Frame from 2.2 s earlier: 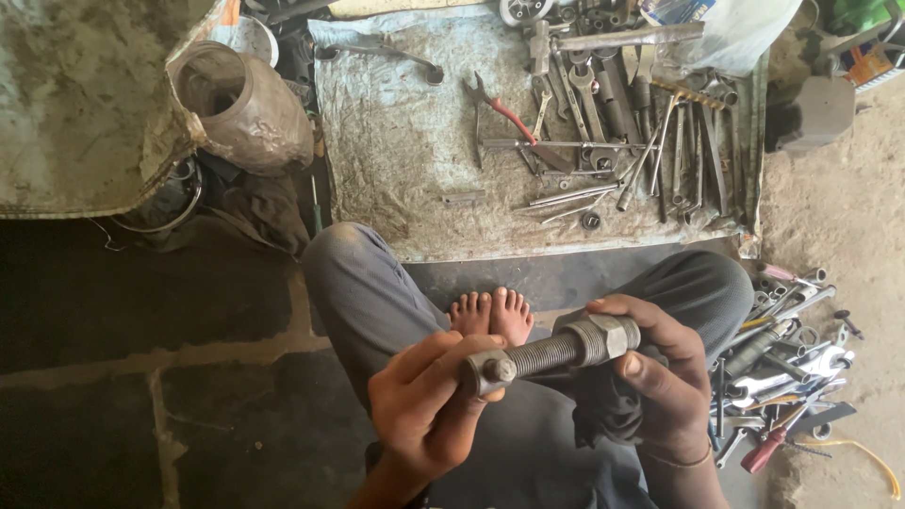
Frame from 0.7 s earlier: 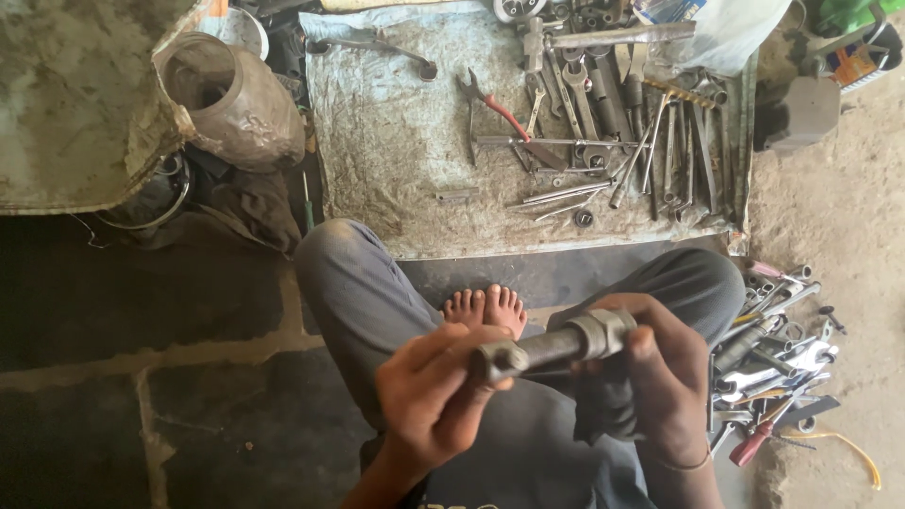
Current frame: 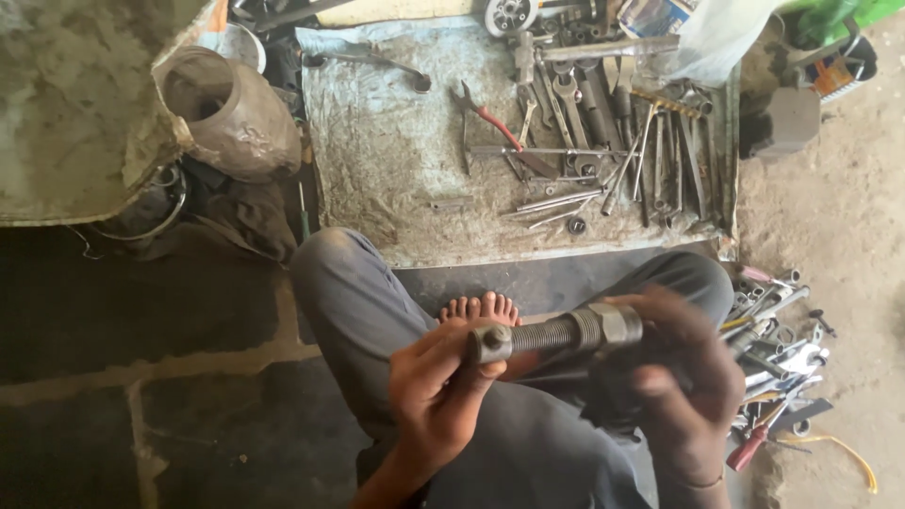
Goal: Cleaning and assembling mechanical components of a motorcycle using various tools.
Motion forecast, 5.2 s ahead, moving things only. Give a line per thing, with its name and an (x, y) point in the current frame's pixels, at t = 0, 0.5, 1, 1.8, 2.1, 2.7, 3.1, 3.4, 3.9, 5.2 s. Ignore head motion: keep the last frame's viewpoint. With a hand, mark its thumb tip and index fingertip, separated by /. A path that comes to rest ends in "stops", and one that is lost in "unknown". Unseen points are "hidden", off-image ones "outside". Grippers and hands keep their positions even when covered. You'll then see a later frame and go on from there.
left hand: (503, 355)/(504, 326) (500, 357)/(503, 329) (490, 340)/(504, 329) (496, 345)/(500, 331) (496, 351)/(495, 344) (496, 350)/(498, 355) (489, 349)/(489, 358) (496, 352)/(498, 354) (489, 345)/(495, 352) (520, 373)/(522, 342)
right hand: (650, 368)/(635, 299) (651, 320)/(600, 315) (613, 323)/(628, 280) (641, 364)/(631, 302) (640, 355)/(618, 311) (635, 351)/(608, 324) (627, 352)/(604, 328) (630, 354)/(629, 323) (610, 349)/(620, 312) (624, 346)/(603, 318)

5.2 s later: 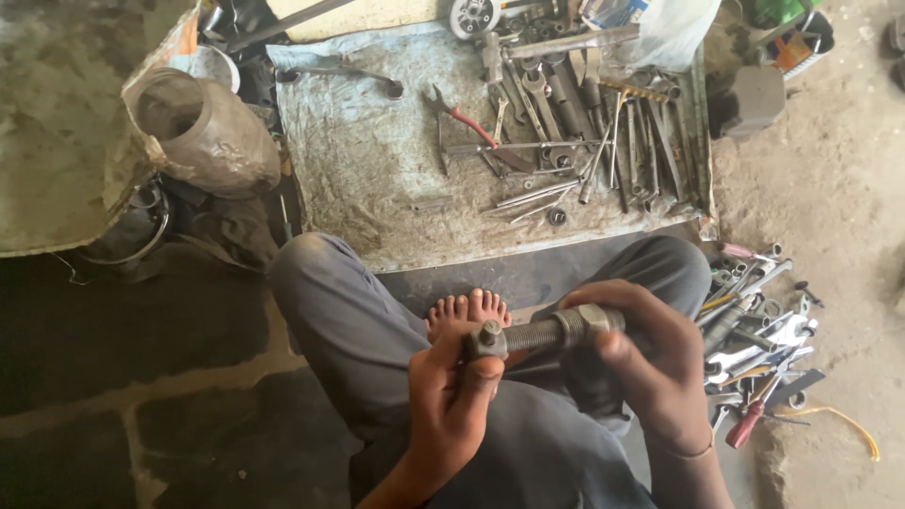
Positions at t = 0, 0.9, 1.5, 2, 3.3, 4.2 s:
threaded steel puller with hex sleeve and T-handle: (546, 332) (535, 329) (528, 361) (539, 362) (528, 336) (526, 330)
dark cloth rag: (593, 382) (586, 391) (589, 405) (608, 397) (597, 377) (588, 376)
left hand: (496, 362)/(500, 333) (464, 334)/(494, 322) (483, 298)/(518, 291) (482, 312)/(512, 342) (472, 349)/(471, 359) (471, 343)/(478, 338)
right hand: (599, 328)/(580, 303) (587, 365)/(589, 306) (544, 408)/(550, 317) (552, 405)/(543, 341) (573, 368)/(567, 301) (567, 354)/(565, 294)

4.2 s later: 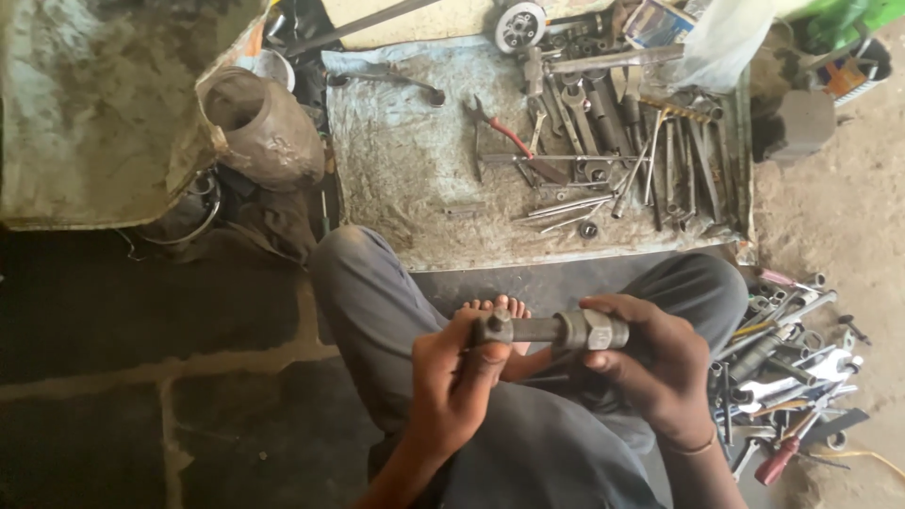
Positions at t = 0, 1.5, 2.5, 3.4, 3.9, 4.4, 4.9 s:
threaded steel puller with hex sleeve and T-handle: (552, 329) (594, 432) (576, 328) (555, 318) (565, 341) (544, 355) (543, 354)
dark cloth rag: (611, 379) (681, 407) (635, 385) (610, 383) (621, 396) (613, 412) (571, 413)
left hand: (498, 336)/(504, 334) (548, 488)/(548, 464) (515, 318)/(528, 339) (515, 320)/(519, 339) (544, 360)/(533, 339) (507, 351)/(502, 337) (484, 308)/(516, 344)
right hand: (591, 356)/(591, 299) (581, 350)/(612, 396) (607, 358)/(638, 310) (604, 357)/(614, 316) (624, 308)/(584, 311) (613, 320)/(559, 345) (528, 398)/(562, 312)

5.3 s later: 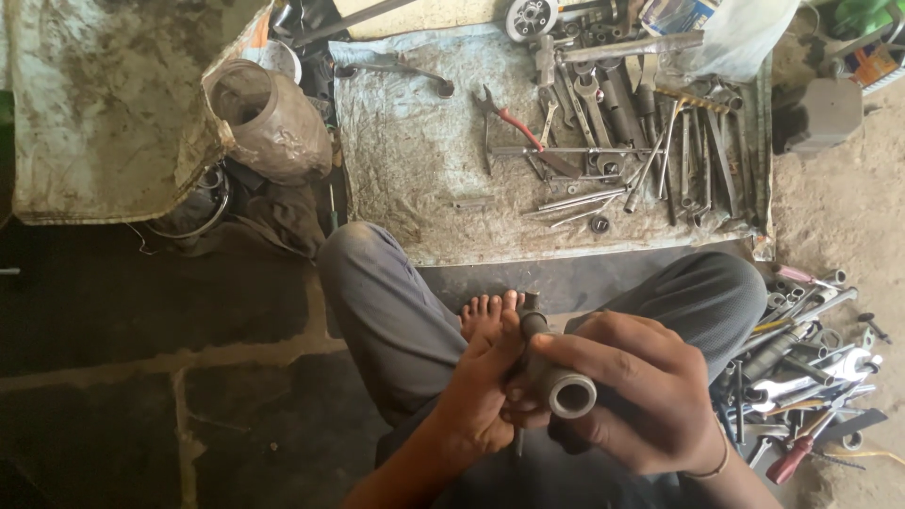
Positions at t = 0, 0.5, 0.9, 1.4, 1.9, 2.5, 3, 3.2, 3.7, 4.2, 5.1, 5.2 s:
threaded steel puller with hex sleeve and T-handle: (554, 368) (551, 336) (530, 329) (479, 327) (392, 384) (401, 398) (381, 401) (371, 403) (369, 383) (368, 371) (373, 386) (369, 381)
dark cloth rag: (583, 427) (579, 388) (569, 387) (561, 406) (540, 476) (547, 477) (534, 467) (535, 488) (516, 459) (501, 428) (520, 421) (514, 417)
left hand: (506, 312)/(538, 339) (483, 313)/(524, 326) (457, 300)/(489, 327) (382, 301)/(416, 333) (251, 355)/(328, 377) (241, 387)/(319, 396) (224, 406)/(287, 407) (220, 367)/(282, 381) (238, 349)/(296, 340) (242, 354)/(314, 357) (219, 431)/(275, 432) (221, 414)/(279, 420)
right hand: (554, 405)/(548, 324) (526, 370)/(589, 325) (504, 368)/(580, 330) (507, 398)/(560, 310) (467, 479)/(478, 400) (483, 490)/(487, 430) (459, 490)/(480, 406) outside/(474, 430) outside/(484, 413) outside/(482, 401) (446, 450)/(462, 350) (440, 438)/(460, 346)

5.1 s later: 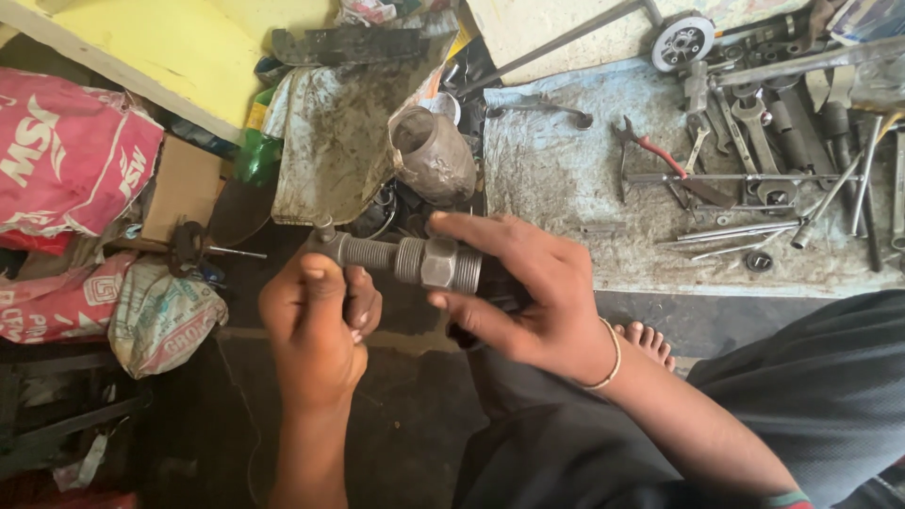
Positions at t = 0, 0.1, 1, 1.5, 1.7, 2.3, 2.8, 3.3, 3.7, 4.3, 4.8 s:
threaded steel puller with hex sleeve and T-handle: (397, 257) (398, 258) (384, 268) (409, 276) (419, 265) (469, 272) (491, 275) (503, 289) (499, 284) (541, 315) (519, 294)
dark cloth rag: (488, 297) (487, 296) (465, 315) (474, 326) (490, 300) (550, 319) (546, 326) (502, 342) (524, 336) (649, 391) (589, 359)
left hand: (310, 259)/(343, 292) (315, 257)/(349, 290) (312, 256)/(354, 284) (337, 253)/(380, 288) (348, 253)/(389, 287) (429, 275)/(427, 277) (461, 282)/(463, 289) (475, 280)/(486, 301) (474, 284)/(477, 292) (487, 300)/(488, 306) (485, 300)/(494, 305)
right hand: (434, 308)/(444, 222) (434, 302)/(445, 223) (416, 312)/(440, 253) (442, 306)/(435, 239) (433, 297)/(457, 250) (512, 241)/(503, 277) (533, 259)/(552, 282) (477, 320)/(517, 269) (508, 299)/(535, 268) (606, 295)/(598, 341) (571, 287)/(564, 312)

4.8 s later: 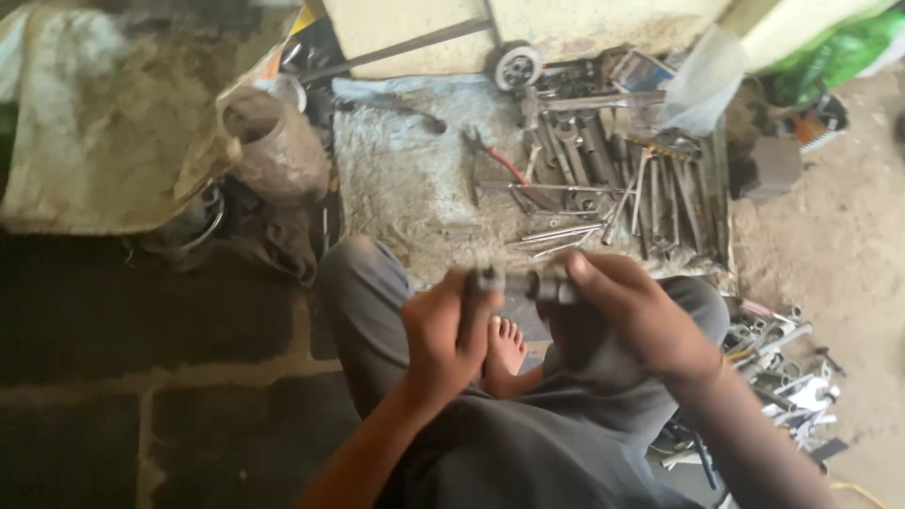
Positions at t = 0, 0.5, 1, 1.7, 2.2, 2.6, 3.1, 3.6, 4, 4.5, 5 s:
threaded steel puller with hex sleeve and T-handle: (520, 284) (508, 288) (483, 294) (457, 277) (455, 275) (451, 276) (435, 276) (443, 278) (449, 283) (463, 291) (463, 298)
dark cloth rag: (591, 339) (538, 344) (525, 345) (500, 344) (495, 342) (490, 335) (496, 327) (510, 334) (503, 346) (514, 346) (516, 346)
left hand: (499, 295)/(500, 298) (438, 262)/(469, 305) (430, 258)/(471, 298) (380, 259)/(418, 303) (376, 262)/(415, 300) (376, 267)/(410, 309) (377, 281)/(397, 306) (382, 286)/(399, 310) (402, 297)/(403, 315) (439, 309)/(427, 317) (398, 277)/(425, 306)
right hand: (571, 273)/(553, 297) (501, 318)/(535, 255) (484, 333)/(506, 261) (467, 324)/(480, 251) (463, 320)/(476, 249) (458, 317)/(472, 253) (464, 311)/(489, 239) (477, 312)/(497, 247) (490, 290)/(475, 264) (517, 265)/(486, 284) (454, 351)/(497, 279)

